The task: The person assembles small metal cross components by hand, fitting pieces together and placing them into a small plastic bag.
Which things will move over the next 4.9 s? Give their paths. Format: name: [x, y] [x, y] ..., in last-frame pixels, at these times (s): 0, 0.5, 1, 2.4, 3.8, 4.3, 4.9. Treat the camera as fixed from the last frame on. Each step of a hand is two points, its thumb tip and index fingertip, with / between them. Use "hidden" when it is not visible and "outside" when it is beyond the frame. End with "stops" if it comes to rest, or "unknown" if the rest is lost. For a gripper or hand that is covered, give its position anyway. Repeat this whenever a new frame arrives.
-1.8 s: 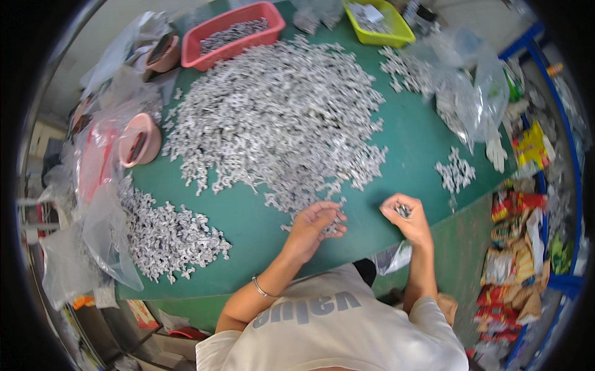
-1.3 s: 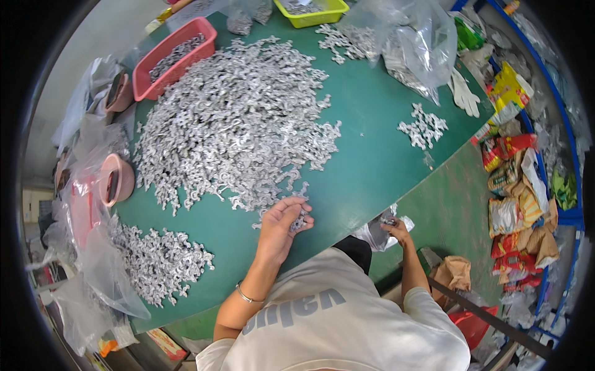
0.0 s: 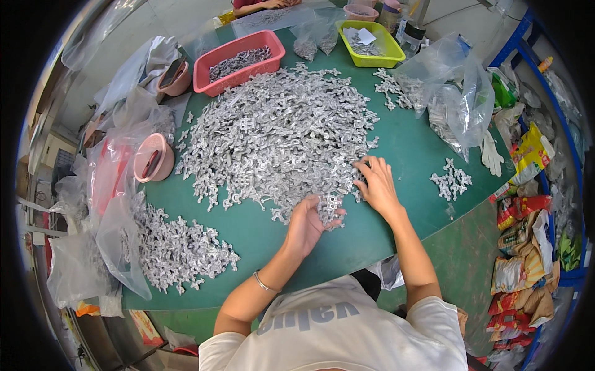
handful of metal cross pieces: [328, 210] [333, 226] [331, 232] [320, 241] [306, 246] [295, 253] [291, 258]
small stack of metal cross pieces: hidden [358, 193] [340, 213] hidden hidden hidden hidden
left hand: [316, 198]/[324, 195] [328, 211]/[338, 211] [323, 213]/[337, 210] [317, 226]/[328, 223] [300, 226]/[311, 230] [288, 235]/[298, 237] [283, 243]/[291, 233]
right hand: [359, 181]/[358, 164] [345, 200]/[349, 191] [349, 213]/[351, 211] [345, 180]/[343, 172] [320, 207]/[314, 183] [315, 209]/[307, 191] [344, 203]/[341, 198]

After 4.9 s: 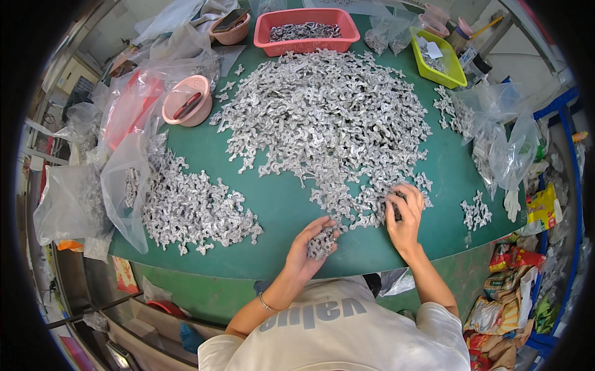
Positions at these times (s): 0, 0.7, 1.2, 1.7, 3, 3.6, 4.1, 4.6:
handful of metal cross pieces: [321, 244] [320, 256] [320, 251] [297, 248] hidden hidden hidden hidden
silver metal cross piece: hidden hidden hidden hidden hidden hidden [372, 229] [365, 257]
left hand: [318, 228]/[326, 218] [321, 239]/[327, 232] [315, 229]/[331, 222] [288, 230]/[300, 219] [115, 182]/[120, 173] [291, 240]/[290, 224] [341, 258]/[345, 240] [352, 263]/[357, 255]
right hand: [388, 204]/[387, 198] [367, 204]/[369, 198] [374, 195]/[366, 191] [340, 229]/[339, 222] [335, 248]/[332, 247] [371, 240]/[375, 232] [380, 230]/[380, 229] [377, 255]/[377, 250]

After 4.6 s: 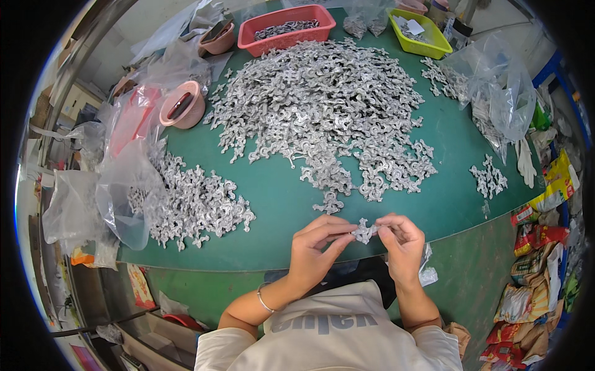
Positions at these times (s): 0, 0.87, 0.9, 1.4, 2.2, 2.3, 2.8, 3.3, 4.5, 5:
silver metal cross piece: [363, 231] [346, 245] [346, 245] [338, 246] hidden hidden hidden hidden hidden hidden
silver metal cross piece: hidden hidden hidden hidden [353, 200] [348, 210] [338, 221] [334, 224] [338, 236] [340, 244]
left hand: [349, 238]/[354, 227] [325, 239]/[332, 246] [324, 238]/[332, 246] [325, 238]/[334, 238] [268, 215]/[260, 196] [311, 227]/[304, 204] [324, 226]/[325, 216] [317, 220]/[322, 223] [320, 221]/[325, 232] [329, 224]/[331, 233]
right hand: [379, 228]/[378, 222] [361, 250]/[360, 246] [360, 249]/[360, 246] [347, 249]/[348, 243] [366, 193]/[367, 191] [364, 200]/[365, 201] [355, 216]/[352, 212] [352, 221]/[351, 225] [351, 244]/[356, 244] [336, 267]/[350, 254]

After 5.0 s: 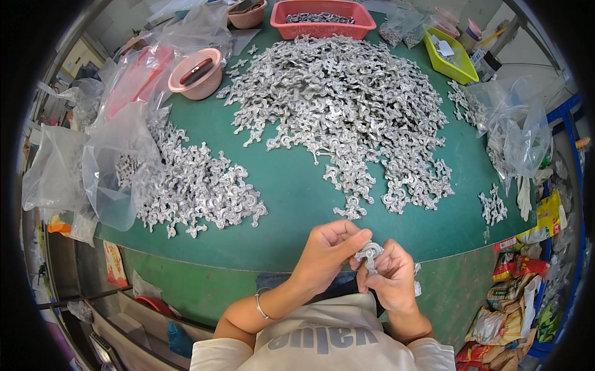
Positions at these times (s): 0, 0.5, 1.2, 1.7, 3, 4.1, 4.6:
silver metal cross piece: [369, 255] [370, 257] [369, 257] [370, 254] [369, 249] [381, 203] hidden
silver metal cross piece: [351, 210] [351, 210] [351, 210] [351, 210] [351, 210] [352, 216] [354, 233]
left hand: [364, 233]/[363, 242] [367, 237]/[364, 243] [370, 240]/[364, 244] [367, 232]/[369, 240] [366, 230]/[380, 242] [346, 228]/[343, 212] [344, 231]/[347, 233]
right hand: [361, 278]/[375, 266] [358, 278]/[376, 266] [358, 272]/[374, 264] [362, 272]/[376, 263] [369, 263]/[372, 255] [387, 213]/[389, 206] [358, 238]/[356, 222]

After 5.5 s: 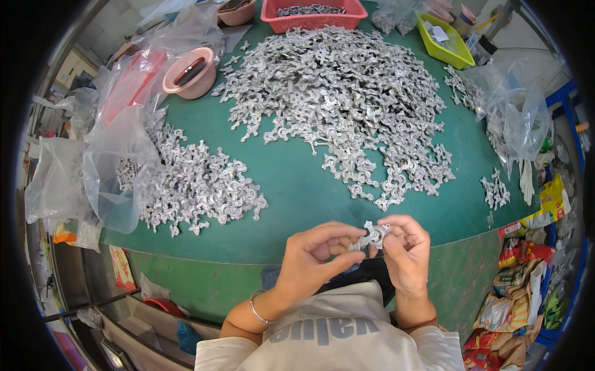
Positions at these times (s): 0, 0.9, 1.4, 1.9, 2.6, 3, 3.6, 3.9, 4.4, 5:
silver metal cross piece: [371, 237] [371, 240] [307, 197] hidden hidden hidden hidden hidden hidden hidden
silver metal cross piece: [385, 200] [385, 200] [385, 200] [362, 203] [358, 234] [358, 237] [228, 199] hidden hidden hidden
silver metal cross piece: hidden hidden hidden hidden hidden hidden hidden [377, 188] [362, 225] [357, 236]
left hand: [358, 258]/[360, 232] [359, 261]/[362, 236] [294, 216]/[293, 203] [275, 214]/[267, 198] [343, 224]/[345, 226] [344, 221]/[349, 229] [239, 193]/[232, 194] [293, 208]/[291, 201] [351, 233]/[353, 214] [346, 238]/[352, 223]
right hand: [383, 237]/[378, 220] [389, 238]/[378, 225] [393, 205]/[394, 192] [376, 208]/[376, 206] [373, 237]/[371, 230] [374, 245]/[373, 239] [377, 191]/[381, 181] [378, 189]/[382, 186] [379, 219]/[373, 228] [368, 248]/[376, 236]

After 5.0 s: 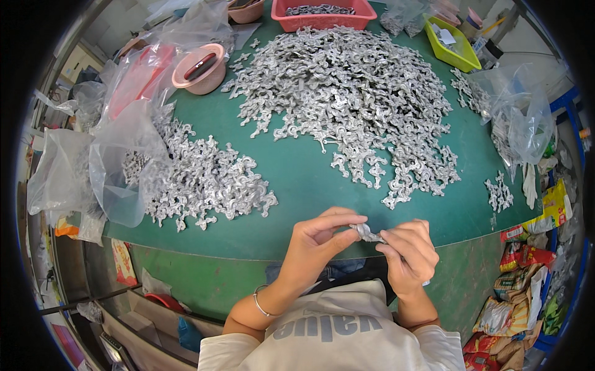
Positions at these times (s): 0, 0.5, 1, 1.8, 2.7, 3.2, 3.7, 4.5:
silver metal cross piece: [366, 233] [369, 236] [292, 198] hidden hidden hidden hidden hidden
silver metal cross piece: hidden hidden [392, 199] [377, 201] [363, 230] [367, 239] [323, 211] [330, 214]
left hand: [355, 235]/[362, 220] [355, 241]/[359, 218] [282, 206]/[282, 188] [311, 215]/[310, 190] [351, 231]/[359, 221] [354, 242]/[365, 225] [311, 213]/[317, 195] [343, 214]/[347, 201]
right hand: [376, 246]/[385, 234] [374, 254]/[387, 242] [386, 213]/[395, 198] [390, 200]/[385, 196] [372, 247]/[377, 235] [372, 254]/[376, 247] [366, 238]/[372, 225] [367, 204]/[365, 188]

